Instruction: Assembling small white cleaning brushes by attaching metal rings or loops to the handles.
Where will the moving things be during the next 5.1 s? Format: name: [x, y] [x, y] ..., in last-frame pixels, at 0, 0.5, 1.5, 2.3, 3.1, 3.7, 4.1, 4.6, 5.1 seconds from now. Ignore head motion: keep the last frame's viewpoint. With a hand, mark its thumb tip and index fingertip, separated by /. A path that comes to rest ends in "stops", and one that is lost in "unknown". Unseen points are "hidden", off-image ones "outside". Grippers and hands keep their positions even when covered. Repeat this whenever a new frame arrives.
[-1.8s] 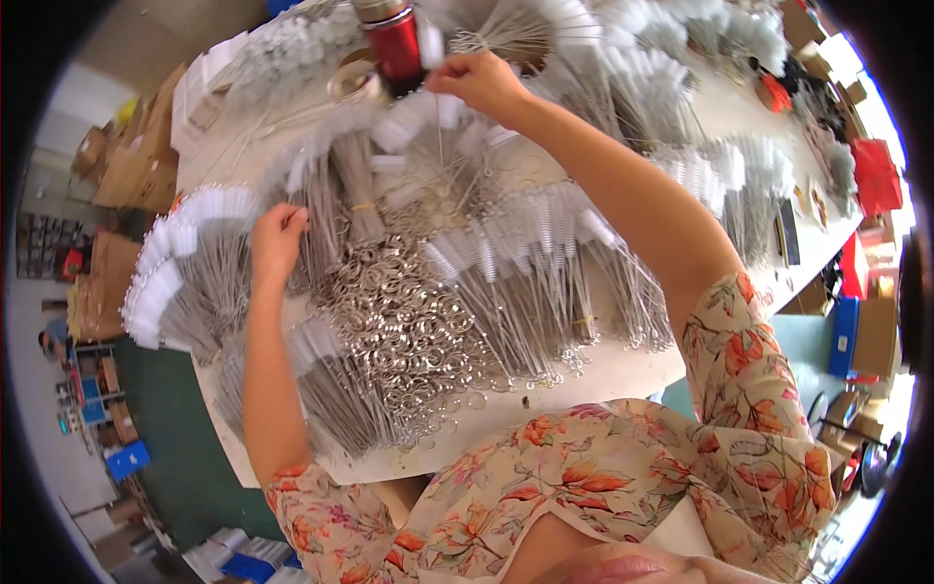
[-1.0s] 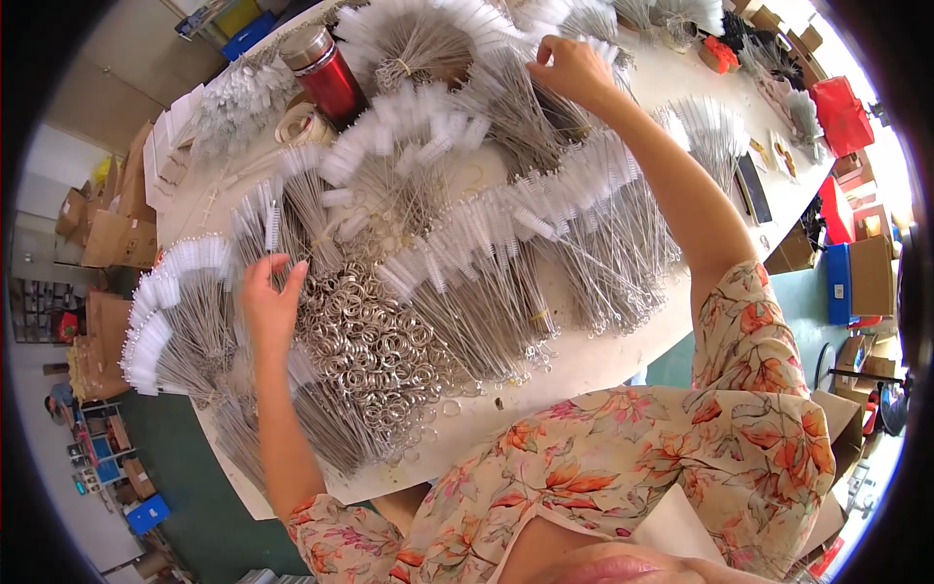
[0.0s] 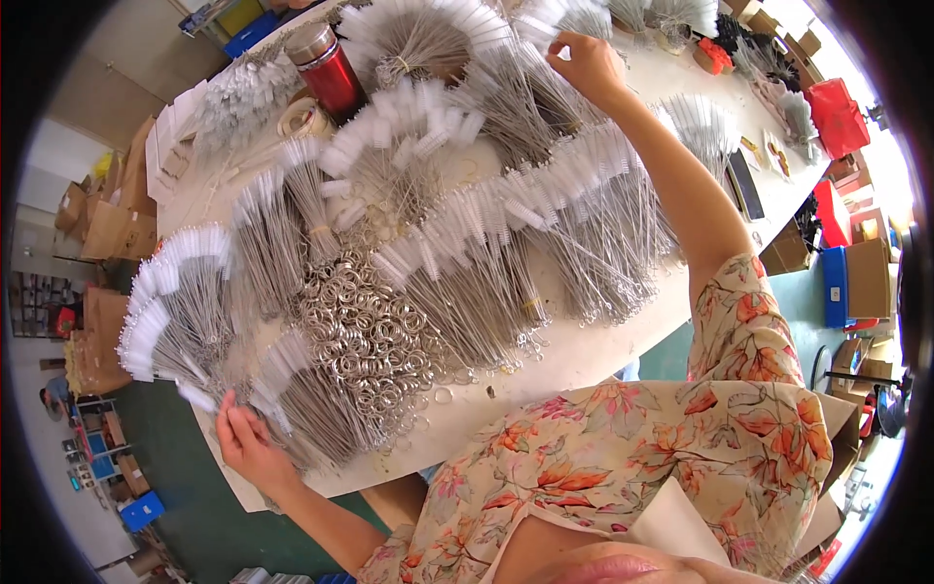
bunch of white wire-handled brushes: [216, 404] [274, 458] [289, 443] [283, 430] [415, 405] [372, 376] [308, 468] [403, 460] [467, 401]
left hand: [234, 408]/[232, 389] [289, 465]/[292, 450] [308, 449]/[314, 436] [297, 448]/[305, 434] [429, 353]/[426, 343] [406, 362]/[411, 350] [302, 479]/[299, 452] [426, 416]/[419, 414] [422, 458]/[326, 427]
right hand: [552, 59]/[555, 56] [515, 82]/[523, 75] [486, 67]/[499, 77] [585, 50]/[599, 43] [471, 352]/[436, 309] [503, 392]/[486, 396] [486, 409]/[474, 414] [478, 385]/[461, 367] [479, 396]/[472, 405]

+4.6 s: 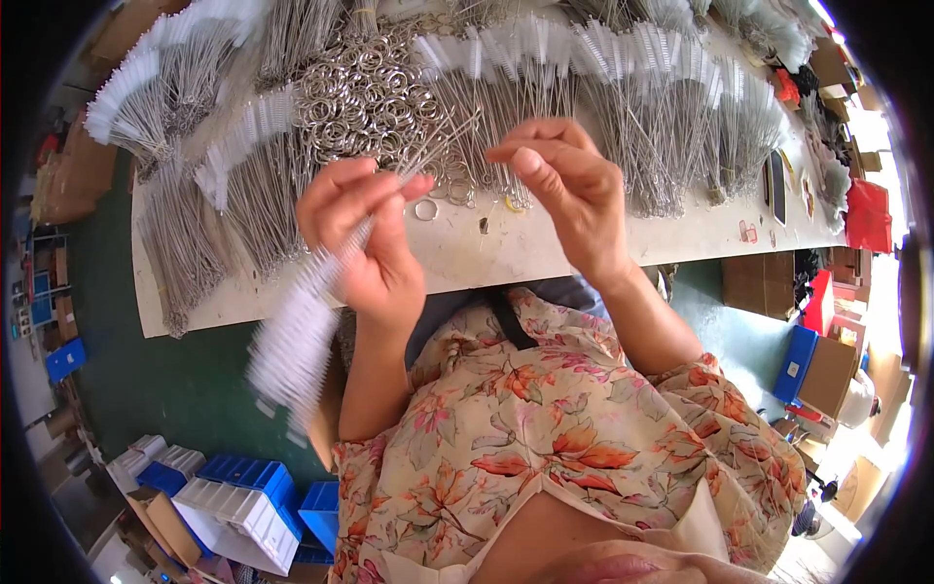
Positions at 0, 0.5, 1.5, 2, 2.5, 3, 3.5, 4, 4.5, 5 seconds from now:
bunch of white wire-handled brushes: [347, 251] [476, 193] [585, 242] [594, 267] [615, 231] [549, 237] [560, 228] [566, 230] [512, 244] [514, 225]
metal ring: [425, 209] [425, 209] [437, 227] [494, 270] [426, 219] [457, 229] [463, 240] [467, 246] [426, 239] [464, 241]
left hand: [410, 193]/[406, 178] [396, 208]/[274, 96] [439, 237]/[429, 222] [503, 274]/[490, 252] [427, 223]/[420, 211] [422, 217]/[454, 223] [447, 237]/[450, 220] [455, 241]/[464, 221] [432, 256]/[440, 222] [454, 260]/[455, 215]
right hand: [503, 171]/[485, 147] [498, 188]/[480, 204] [531, 230]/[525, 231] [511, 266]/[505, 282] [545, 229]/[549, 226] [487, 269]/[490, 253] [485, 282]/[486, 268] [483, 296]/[483, 274] [491, 254]/[488, 240] [480, 217]/[484, 211]

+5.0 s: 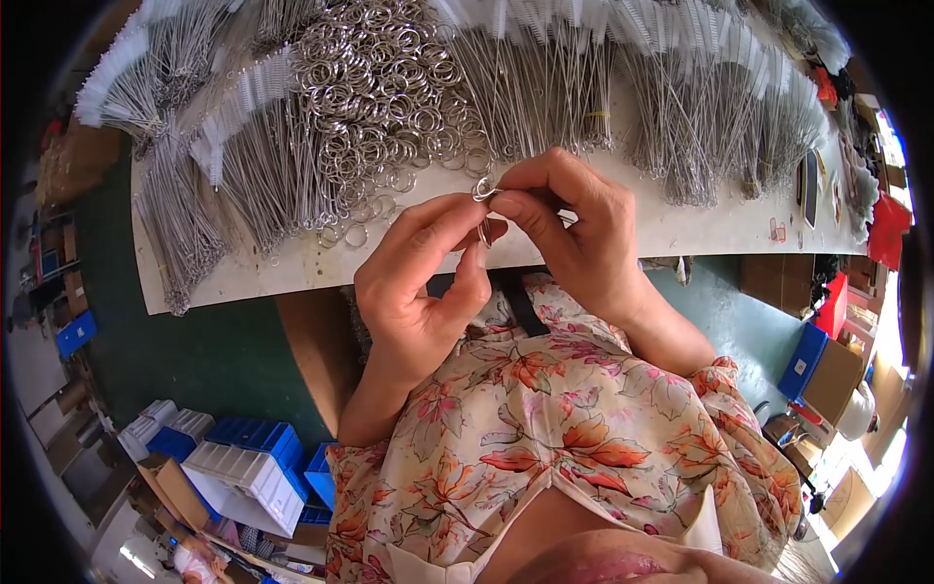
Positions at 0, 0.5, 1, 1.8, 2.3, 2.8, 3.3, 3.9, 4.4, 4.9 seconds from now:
bunch of white wire-handled brushes: [540, 209] [529, 220] [514, 224] [585, 212] stops
bunch of white wire-handled brushes: hidden hidden hidden hidden hidden [525, 16] [739, 69] [810, 95] [822, 103] [494, 50]
metal ring: [483, 226] [492, 224] [475, 222] [469, 227] [464, 235] stops
left hand: [470, 245]/[474, 196] [470, 229]/[489, 180] [460, 232]/[461, 184] [241, 199]/[242, 183] [163, 231]/[160, 235] [217, 138]/[217, 148] [239, 149]/[237, 160] [149, 136]/[153, 119] [231, 150]/[258, 144] [527, 105]/[518, 87]
right hand: [503, 200]/[508, 193] [507, 211]/[498, 214] [498, 222]/[484, 222] [502, 236]/[485, 221] [499, 220]/[488, 207] [520, 34]/[538, 42] [751, 78]/[744, 78] [826, 93]/[810, 86] [818, 106]/[820, 110] [564, 131]/[539, 73]

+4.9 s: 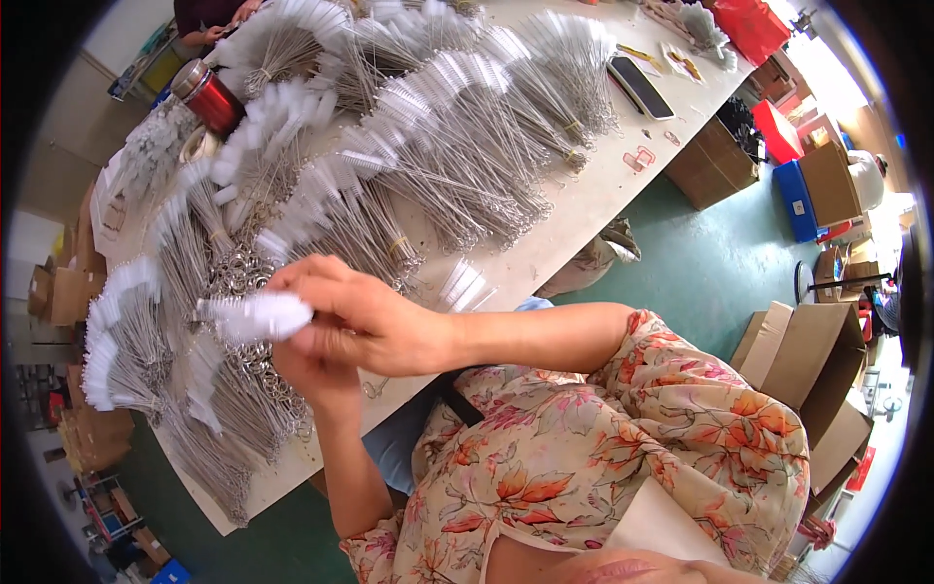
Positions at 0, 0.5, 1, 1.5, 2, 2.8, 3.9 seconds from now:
bunch of white wire-handled brushes: [457, 296] [457, 296] [457, 296] [444, 311] [385, 409] [392, 400] [379, 392]
bunch of white wire-handled brushes: [263, 315] [374, 328] [389, 378] [572, 252] [428, 363] [401, 398] [352, 389]
metal ring: [372, 388] [370, 387] [368, 385] [366, 383] [352, 425] [353, 411] [332, 402]
left hand: [311, 315]/[307, 301] [370, 365]/[338, 356] [369, 412]/[337, 383] [365, 382]/[360, 389] [344, 418]/[340, 405] [353, 423]/[334, 396] [326, 405]/[307, 383]
right hand: [303, 343]/[279, 319] [354, 283]/[333, 301] [368, 389]/[378, 397] [518, 276]/[510, 276] [393, 414]/[383, 409] [390, 408]/[387, 409] [347, 400]/[348, 390]

